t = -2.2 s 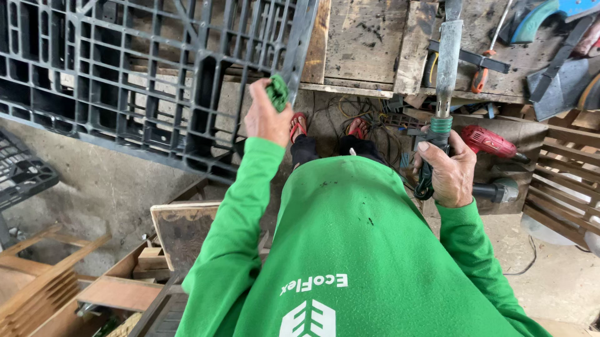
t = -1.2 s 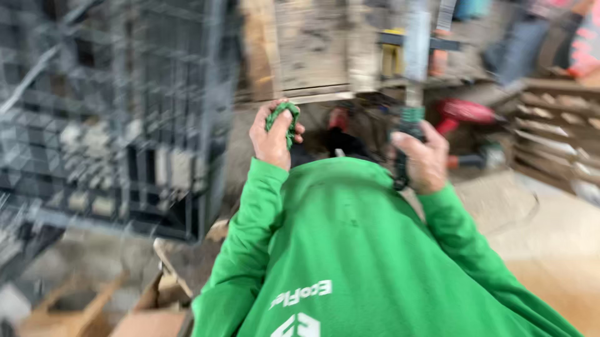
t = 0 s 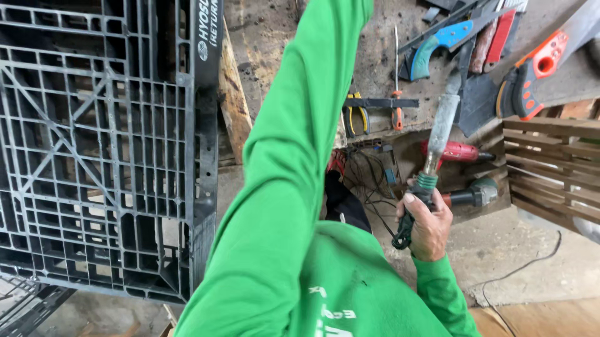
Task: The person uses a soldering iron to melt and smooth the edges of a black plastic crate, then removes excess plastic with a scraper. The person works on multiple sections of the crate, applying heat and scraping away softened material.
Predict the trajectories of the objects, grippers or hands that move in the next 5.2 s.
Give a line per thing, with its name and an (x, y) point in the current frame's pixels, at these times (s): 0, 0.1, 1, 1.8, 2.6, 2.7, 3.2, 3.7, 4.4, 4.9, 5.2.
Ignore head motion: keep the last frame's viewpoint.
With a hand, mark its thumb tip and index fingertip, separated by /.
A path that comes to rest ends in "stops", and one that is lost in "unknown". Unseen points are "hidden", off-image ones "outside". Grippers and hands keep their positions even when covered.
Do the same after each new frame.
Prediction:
soldering iron with green and black handle: (433, 159) (434, 160) (228, 245) (214, 291) (183, 310) (180, 310) (183, 306) (175, 310) (175, 317) stops
left hand: (361, 6)/(352, 3) outside (166, 270)/(151, 267) (170, 254)/(163, 251) (171, 261)/(161, 259) stops
right hand: (409, 196)/(409, 182) (410, 198)/(410, 185) (232, 289)/(239, 255) (217, 324)/(235, 300) (182, 336)/(199, 308) outside/(197, 310) (183, 328)/(198, 308) (180, 324)/(188, 322) outside/(185, 331) outside/(182, 336) (181, 336)/outside

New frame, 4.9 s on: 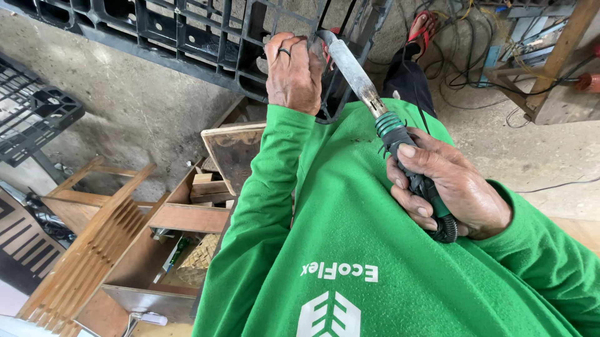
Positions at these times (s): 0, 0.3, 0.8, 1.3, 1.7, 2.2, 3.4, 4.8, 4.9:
soldering iron with green and black handle: (384, 116) (381, 114) (377, 108) (380, 101) (379, 101) (375, 103) (386, 108) (380, 104) (379, 104)
right hand: (408, 146)/(386, 146) (407, 142)/(392, 151) (395, 159)/(370, 126) (411, 149)/(376, 120) (409, 147)/(373, 121) (403, 146)/(370, 124) (417, 154)/(382, 128) (410, 151)/(374, 125) (409, 150)/(373, 125)

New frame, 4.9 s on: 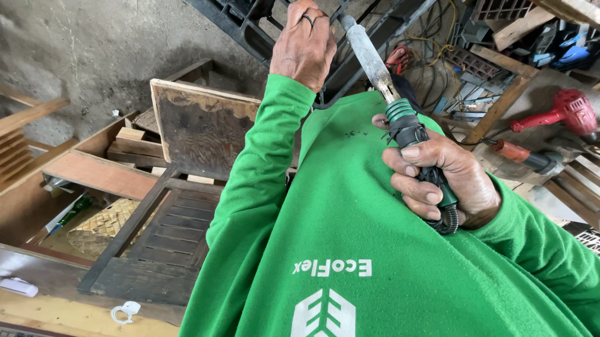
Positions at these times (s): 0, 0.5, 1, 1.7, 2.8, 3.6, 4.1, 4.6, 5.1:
soldering iron with green and black handle: (395, 103) (399, 101) (429, 98) (422, 90) (442, 60) (437, 72) (439, 100) (432, 75) (428, 59)
left hand: (331, 30)/(325, 27) (332, 29)/(324, 24) (335, 28)/(324, 24) (334, 32)/(325, 23) (339, 38)/(329, 29) (337, 37)/(332, 32) (339, 33)/(331, 27) (343, 34)/(331, 22) (346, 36)/(334, 23)
right hand: (412, 152)/(378, 122) (422, 145)/(385, 122) (438, 137)/(451, 88) (433, 126)/(440, 80) (468, 94)/(460, 44) (460, 108)/(453, 57) (456, 140)/(461, 95) (458, 116)/(454, 70) (455, 91)/(453, 46)

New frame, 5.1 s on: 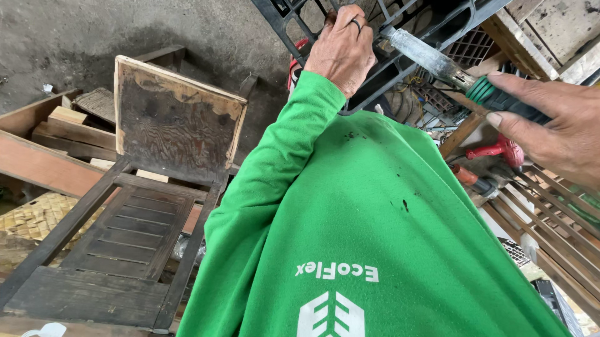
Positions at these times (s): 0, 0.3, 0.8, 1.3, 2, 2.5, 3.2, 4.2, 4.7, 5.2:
soldering iron with green and black handle: (469, 84) (472, 81) (473, 77) (473, 75) (480, 79) (443, 123) (429, 124) (440, 117) (474, 82) (481, 80)
thin black plastic strip: hidden hidden hidden hidden hidden hidden (364, 37) (373, 47) (368, 36) (369, 32)
left hand: (372, 50)/(364, 36) (367, 45)/(359, 40) (365, 44)/(354, 40) (368, 42)/(355, 38) (369, 42)/(355, 39) (367, 41)/(352, 34) (362, 42)/(348, 37) (364, 40)/(353, 35) (364, 43)/(356, 19) (366, 41)/(359, 15)
right hand: (492, 116)/(494, 77) (495, 113)/(495, 72) (499, 109)/(491, 67) (501, 105)/(498, 58) (509, 112)/(510, 65) (471, 165)/(447, 163) (458, 152)/(428, 153) (453, 156)/(453, 127) (503, 122)/(497, 71) (531, 124)/(511, 68)

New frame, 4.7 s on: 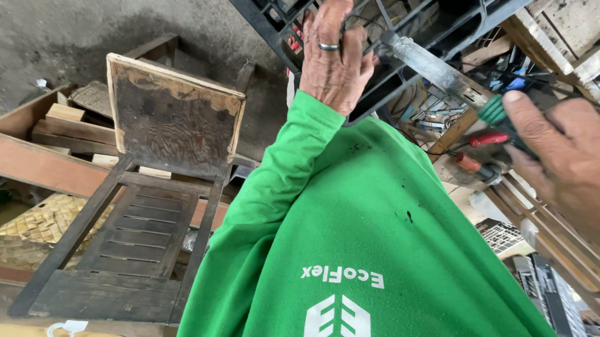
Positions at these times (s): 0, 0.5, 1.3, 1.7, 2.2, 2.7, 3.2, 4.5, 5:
soldering iron with green and black handle: (483, 103) (490, 94) (501, 65) (471, 113) (446, 128) (452, 134) (447, 130) (474, 85) (485, 87)
left hand: (367, 53)/(358, 33) (369, 51)/(361, 28) (368, 49)/(360, 30) (363, 45)/(349, 49) (365, 53)/(357, 49) (361, 50)/(355, 50) stops
right hand: (512, 144)/(508, 96) (541, 143)/(523, 86) (537, 111)/(530, 52) (502, 144)/(477, 154) (473, 151)/(455, 164) (479, 155)/(463, 174) (475, 152)/(457, 169) (506, 134)/(502, 85) (511, 133)/(513, 83)

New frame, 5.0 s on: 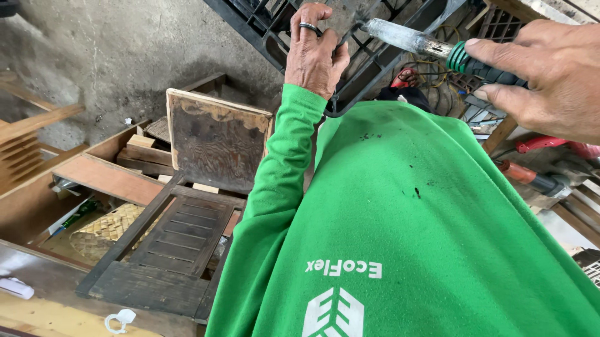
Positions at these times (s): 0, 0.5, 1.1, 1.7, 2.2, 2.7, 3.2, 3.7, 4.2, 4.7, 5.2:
soldering iron with green and black handle: (450, 53) (438, 62) (440, 62) (436, 104) (423, 108) (428, 89) (435, 68) (429, 58) (467, 66) (402, 137) (396, 142)
left hand: (340, 44)/(331, 44) (341, 42)/(329, 47) (340, 43)/(330, 46) (342, 45)/(331, 40) (340, 46)/(327, 27) (342, 46)/(326, 22) (342, 45)/(326, 25) (342, 44)/(326, 25) (344, 41)/(335, 37) (342, 51)/(334, 44) (341, 55)/(331, 48)
right hand: (488, 94)/(476, 44) (482, 106)/(465, 59) (481, 106)/(468, 63) (480, 129)/(454, 106) (462, 129)/(428, 118) (452, 134)/(440, 96) (474, 112)/(449, 72) (471, 103)/(446, 56) (460, 119)/(466, 65) (417, 173)/(402, 160) (414, 175)/(398, 172)

